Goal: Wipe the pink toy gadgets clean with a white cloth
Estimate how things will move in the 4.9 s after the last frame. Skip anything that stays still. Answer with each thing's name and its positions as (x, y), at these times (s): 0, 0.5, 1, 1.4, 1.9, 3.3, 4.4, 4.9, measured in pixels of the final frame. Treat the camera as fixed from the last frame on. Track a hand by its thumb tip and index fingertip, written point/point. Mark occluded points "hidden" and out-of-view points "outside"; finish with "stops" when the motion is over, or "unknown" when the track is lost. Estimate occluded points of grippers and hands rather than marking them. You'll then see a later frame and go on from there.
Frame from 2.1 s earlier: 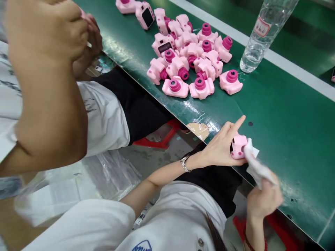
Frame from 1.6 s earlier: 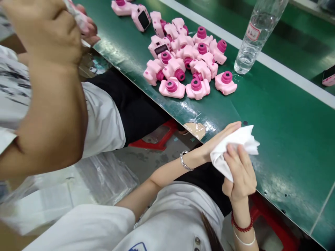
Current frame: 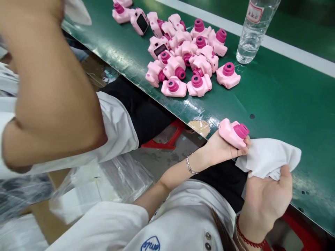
white cloth: (270, 157) (272, 152) (282, 143) (264, 133) (248, 130) (312, 149) hidden hidden
pink toy camera: (233, 133) (255, 148) (247, 136) (241, 132) hidden (260, 122) (224, 98) hidden
left hand: (238, 124)/(238, 129) (260, 167)/(259, 125) (250, 152)/(255, 126) (249, 152)/(255, 125) (243, 142)/(247, 113) (260, 166)/(253, 137) (256, 150)/(258, 109) (242, 123)/(241, 100)
right hand: (288, 161)/(277, 149) (277, 153)/(269, 140) (286, 148)/(272, 136) (270, 143)/(261, 131) (235, 146)/(228, 134) (331, 147)/(317, 140) unknown

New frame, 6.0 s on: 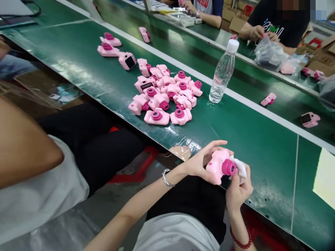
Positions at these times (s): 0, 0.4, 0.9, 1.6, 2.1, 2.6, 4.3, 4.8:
white cloth: (239, 168) (237, 155) (219, 153) (237, 160) (210, 176) (235, 158) (244, 170) (245, 169)
pink toy camera: (221, 166) (213, 154) (205, 155) (210, 156) (209, 151) (212, 157) (219, 155) (214, 168)
left hand: (217, 181)/(229, 145) (207, 145)/(222, 144) (203, 140)/(213, 149) (207, 142)/(219, 152) (203, 139)/(219, 144) (204, 144)/(217, 149) (210, 142)/(226, 150) (209, 154)/(221, 162)
right hand: (232, 167)/(230, 164) (236, 161)/(233, 153) (218, 162)/(213, 150) (245, 151)/(236, 161) (212, 172)/(210, 188) (242, 154)/(233, 161) (253, 167)/(244, 181) (256, 156)/(243, 165)

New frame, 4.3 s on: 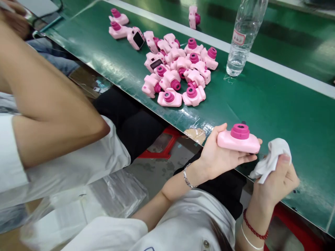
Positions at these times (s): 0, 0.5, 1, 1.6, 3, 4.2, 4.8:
white cloth: (271, 159) (273, 158) (267, 150) (283, 174) (255, 160) (226, 155) (257, 149)
pink toy camera: (239, 139) (230, 154) (237, 160) (238, 151) (245, 141) (246, 146) (247, 154)
left hand: (228, 124)/(249, 133) (226, 138)/(241, 147) (242, 175)/(251, 132) (242, 131)/(249, 129) (247, 154)/(239, 127) (238, 147)/(243, 133) (247, 167)/(250, 137)
right hand: (286, 156)/(269, 171) (294, 143)/(271, 152) (272, 145)/(258, 155) (298, 168)/(276, 176) (263, 149)/(255, 146) (226, 162)/(219, 152) (259, 147)/(250, 145)

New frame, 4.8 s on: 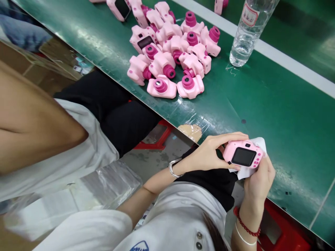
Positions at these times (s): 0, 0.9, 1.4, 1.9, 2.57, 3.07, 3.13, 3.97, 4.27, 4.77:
white cloth: (256, 152) (242, 164) (261, 145) (327, 66) (281, 111) (239, 152) (239, 152) (251, 154) (230, 171) (220, 155)
pink toy camera: (243, 155) (238, 148) (237, 150) outside outside stops
pink toy camera: (190, 86) (190, 86) (190, 86) (190, 86) (194, 84) (227, 125) (228, 127) (223, 155) (220, 136) (230, 135)
left hand: (245, 173)/(251, 140) (243, 164)/(237, 132) (232, 159)/(244, 129) (225, 127)/(232, 122) (198, 91)/(192, 74) (228, 142)/(219, 100) (230, 143)/(221, 101) (213, 139)/(238, 146) (207, 114)/(238, 131) (222, 119)/(240, 123)
right hand: (259, 151)/(249, 146) (255, 147)/(244, 153) (251, 156)/(248, 151) (326, 54)/outside (300, 101)/(295, 106) (253, 141)/(246, 136) (248, 140)/(243, 135) (254, 142)/(249, 139) (236, 160)/(231, 157) (225, 157)/(219, 142)

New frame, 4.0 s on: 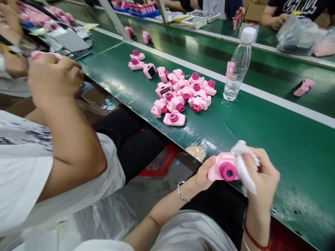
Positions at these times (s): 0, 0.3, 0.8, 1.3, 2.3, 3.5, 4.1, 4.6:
white cloth: (245, 165) (231, 183) (220, 166) (226, 162) (250, 169) (258, 185) (255, 183) (261, 193)
pink toy camera: (224, 168) (220, 152) (228, 151) (241, 153) (230, 168) (235, 161) (229, 161) (221, 162)
left hand: (213, 152)/(234, 160) (208, 135)/(233, 147) (219, 138)/(234, 141) (224, 138)/(250, 147) (225, 163)/(242, 161) (236, 147)/(239, 147) (223, 148)/(241, 151) (219, 148)/(238, 154)
right hand: (245, 154)/(243, 153) (235, 172)/(231, 170) (225, 168)/(219, 155) (233, 164)/(231, 158) (251, 161)/(248, 160) (262, 177)/(254, 180) (247, 180)/(245, 175) (262, 188)/(257, 188)

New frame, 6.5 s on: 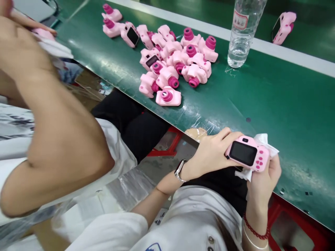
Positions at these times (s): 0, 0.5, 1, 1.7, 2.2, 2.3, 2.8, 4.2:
white cloth: (263, 150) (274, 151) (251, 169) (250, 154) (238, 134) (242, 138) (245, 142) (260, 147)
pink toy camera: (248, 154) (243, 147) (239, 138) (237, 137) (229, 141) (231, 142) (230, 144) (240, 144)
left hand: (249, 165)/(242, 136) (248, 162)/(247, 134) (245, 152)/(238, 126) (239, 147)/(237, 128) (243, 152)/(238, 132) (244, 154)/(238, 132) (244, 161)/(241, 130) (247, 165)/(242, 131)
right hand: (261, 148)/(253, 147) (269, 147)/(266, 143) (251, 165)/(243, 159) (232, 156)/(224, 146) (235, 133)/(231, 127) (233, 133)/(232, 129) (236, 137)/(240, 133) (261, 125)/(256, 127)

